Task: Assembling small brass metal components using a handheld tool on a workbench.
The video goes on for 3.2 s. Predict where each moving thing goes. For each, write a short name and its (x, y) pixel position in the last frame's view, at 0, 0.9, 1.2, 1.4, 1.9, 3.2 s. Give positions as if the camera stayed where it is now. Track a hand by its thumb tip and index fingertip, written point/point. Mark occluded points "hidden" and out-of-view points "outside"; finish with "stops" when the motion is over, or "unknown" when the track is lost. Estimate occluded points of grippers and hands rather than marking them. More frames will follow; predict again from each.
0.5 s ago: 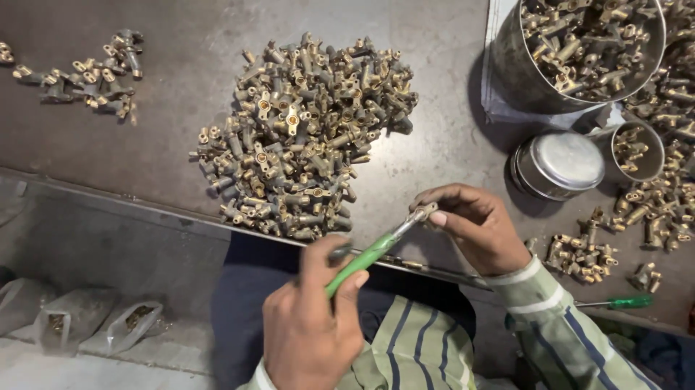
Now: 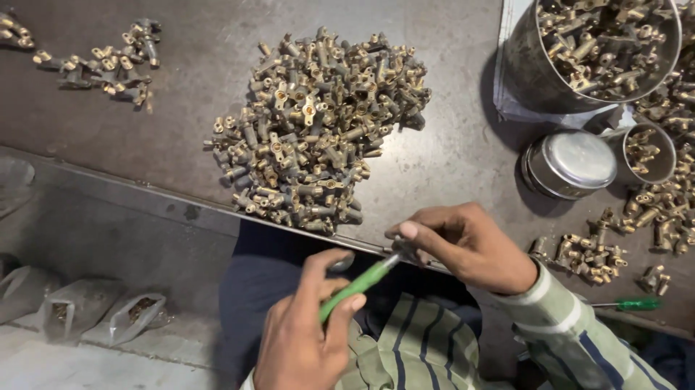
green-handled tool: (358, 285) (407, 264) (488, 299) (491, 311) (496, 313) (400, 240)
brass valve body: (404, 247) (469, 257) (494, 261) (496, 273) (499, 272) (450, 205)
small tapered brass plug: hidden (445, 206) (420, 219) (421, 230) (423, 235) hidden
left hand: (352, 293)/(342, 251) (397, 277)/(376, 230) (395, 291)/(375, 224) (396, 289)/(393, 221) (387, 274)/(410, 218) (365, 258)/(373, 241)
right hand: (406, 232)/(393, 242) (425, 254)/(399, 237) (455, 258)/(434, 228) (457, 268)/(432, 242) (459, 267)/(434, 246) (474, 194)/(447, 177)

